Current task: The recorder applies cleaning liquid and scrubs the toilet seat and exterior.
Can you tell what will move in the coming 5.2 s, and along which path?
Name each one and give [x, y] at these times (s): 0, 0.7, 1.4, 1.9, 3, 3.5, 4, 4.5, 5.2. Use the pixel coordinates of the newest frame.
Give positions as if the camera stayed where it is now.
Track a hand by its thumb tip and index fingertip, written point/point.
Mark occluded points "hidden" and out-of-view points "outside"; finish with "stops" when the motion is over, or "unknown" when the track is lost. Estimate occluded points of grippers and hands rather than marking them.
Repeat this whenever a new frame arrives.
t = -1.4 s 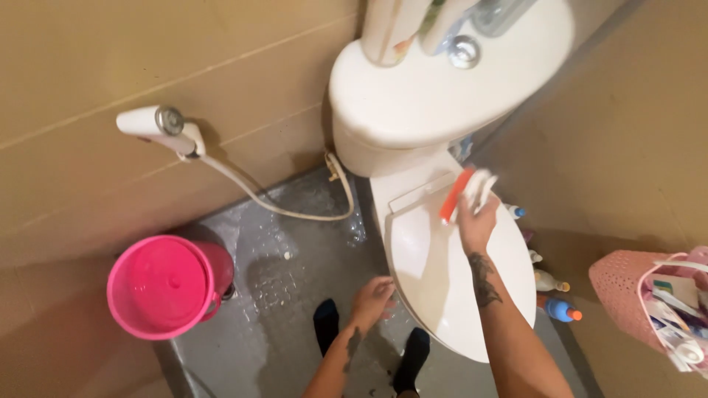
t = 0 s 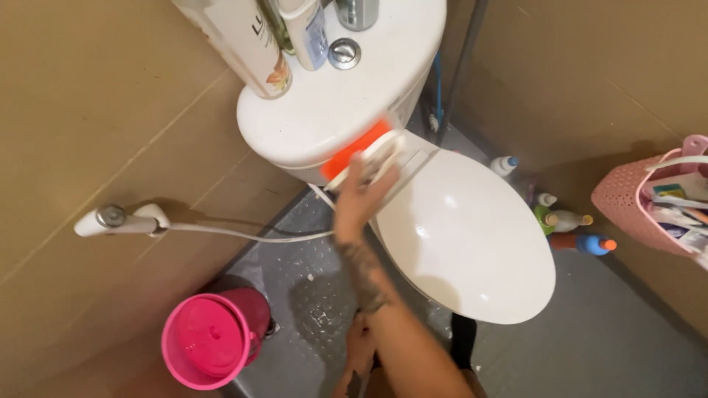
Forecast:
orange and white scrub brush: [363, 157] [342, 194] [423, 133] [427, 131] [363, 190] [358, 190] [348, 186] [363, 202] [444, 190]
left hand: [376, 321]/[374, 313] [369, 339]/[367, 328] [366, 328]/[363, 317] [367, 330]/[362, 322] [371, 324]/[369, 315] [367, 341]/[359, 325] [355, 389]/[349, 372] [359, 336]/[355, 326] [374, 313]/[370, 305]
right hand: [358, 154]/[390, 152] [331, 197]/[367, 187] [422, 140]/[427, 138] [435, 131]/[429, 133] [345, 202]/[374, 181] [372, 188]/[377, 186] [351, 188]/[362, 187] [378, 197]/[372, 196] [433, 206]/[457, 187]

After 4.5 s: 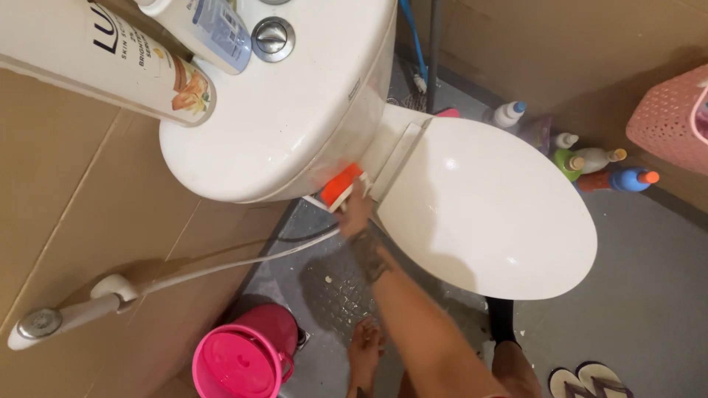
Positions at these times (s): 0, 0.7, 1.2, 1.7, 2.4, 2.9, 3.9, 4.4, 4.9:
orange and white scrub brush: [344, 188] [430, 151] [506, 240] [431, 279] [473, 292] [585, 294] [551, 219] [444, 111] [606, 231]
white toilet lid: [487, 208] [487, 208] [487, 208] [487, 208] [487, 208] [496, 207] [506, 217] [456, 204] [493, 203]
left hand: [377, 329]/[371, 318] [386, 304]/[381, 294] [405, 309]/[400, 299] [369, 333]/[363, 323] [408, 305]/[400, 296] [497, 288]/[494, 274] [548, 297]/[543, 263] [554, 304]/[562, 281] [559, 295]/[575, 275]
right hand: [358, 178]/[353, 177] [421, 174]/[444, 145] [510, 246]/[525, 239] [449, 294]/[426, 277] [481, 303]/[455, 289] [577, 309]/[592, 279] [554, 215]/[555, 202] [435, 119]/[445, 94] [617, 220]/[599, 220]

